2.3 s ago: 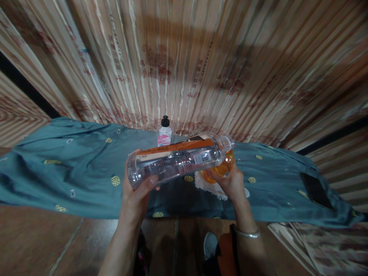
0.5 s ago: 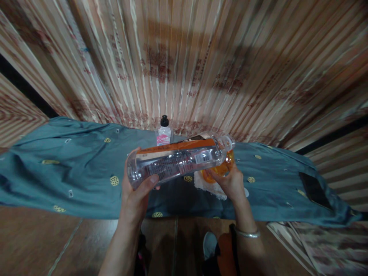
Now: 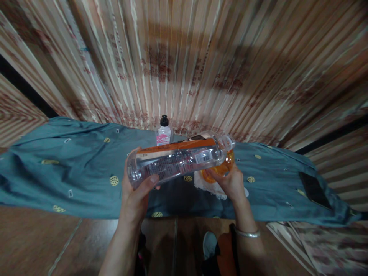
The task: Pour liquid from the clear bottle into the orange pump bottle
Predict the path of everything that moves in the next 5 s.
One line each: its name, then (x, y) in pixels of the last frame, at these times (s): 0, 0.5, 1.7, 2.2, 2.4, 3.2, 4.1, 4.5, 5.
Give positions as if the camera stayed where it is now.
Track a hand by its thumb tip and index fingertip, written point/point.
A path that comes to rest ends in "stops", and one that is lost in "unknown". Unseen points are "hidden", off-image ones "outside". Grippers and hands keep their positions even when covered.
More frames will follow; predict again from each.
clear plastic bottle with orange label: (177, 161) (178, 161) (178, 161) (178, 161) (178, 160) (180, 159) (185, 155) stops
left hand: (158, 173)/(143, 151) (158, 173)/(142, 152) (159, 174)/(144, 151) (160, 174)/(145, 153) (160, 173)/(145, 152) (161, 169)/(151, 152) (164, 163)/(156, 153) (163, 160)/(159, 149) (164, 159)/(159, 148)

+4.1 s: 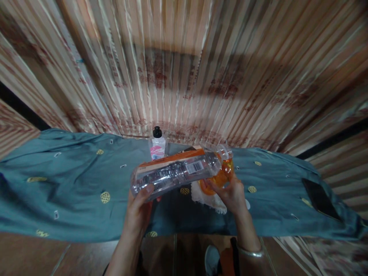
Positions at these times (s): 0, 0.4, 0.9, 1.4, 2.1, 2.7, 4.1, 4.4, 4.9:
clear plastic bottle with orange label: (178, 172) (178, 170) (179, 169) (181, 168) (184, 174) (192, 180) (177, 180) (174, 183) (176, 185)
left hand: (155, 183)/(148, 169) (154, 179)/(151, 165) (155, 177)/(152, 163) (158, 176)/(154, 162) (155, 180)/(157, 172) (163, 185)/(165, 174) (151, 190)/(151, 179) (146, 193)/(146, 182) (147, 195)/(147, 184)
right hand: (208, 177)/(218, 165) (208, 176)/(218, 165) (209, 177)/(222, 165) (209, 178)/(220, 167) (211, 179)/(219, 170) (212, 181)/(219, 175) (209, 183)/(218, 167) stops

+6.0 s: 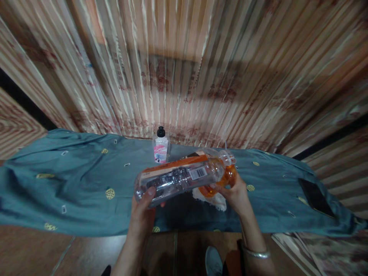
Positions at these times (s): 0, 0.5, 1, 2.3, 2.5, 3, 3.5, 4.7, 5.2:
left hand: (154, 186)/(153, 172) (156, 185)/(153, 172) (158, 187)/(153, 170) (161, 189)/(152, 168) (161, 188)/(152, 168) (160, 189)/(152, 168) (162, 188)/(153, 169) (163, 191)/(151, 170) (164, 186)/(152, 164)

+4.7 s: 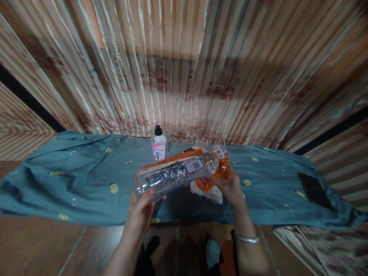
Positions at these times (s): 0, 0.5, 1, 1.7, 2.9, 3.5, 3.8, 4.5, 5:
left hand: (157, 183)/(148, 165) (158, 178)/(148, 160) (160, 175)/(153, 159) (155, 177)/(150, 166) (154, 183)/(148, 167) stops

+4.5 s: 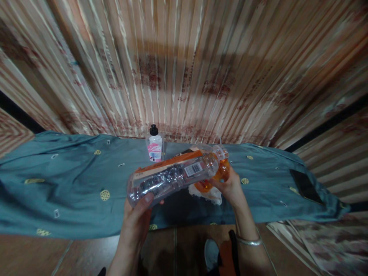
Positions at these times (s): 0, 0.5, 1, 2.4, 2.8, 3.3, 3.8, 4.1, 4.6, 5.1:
left hand: (153, 190)/(142, 170) (153, 191)/(142, 169) (160, 195)/(143, 170) (162, 192)/(150, 172) (159, 192)/(145, 169) (155, 190)/(145, 170) (152, 186)/(146, 170) (150, 187)/(143, 173) (149, 190)/(143, 175) (152, 192)/(144, 173)

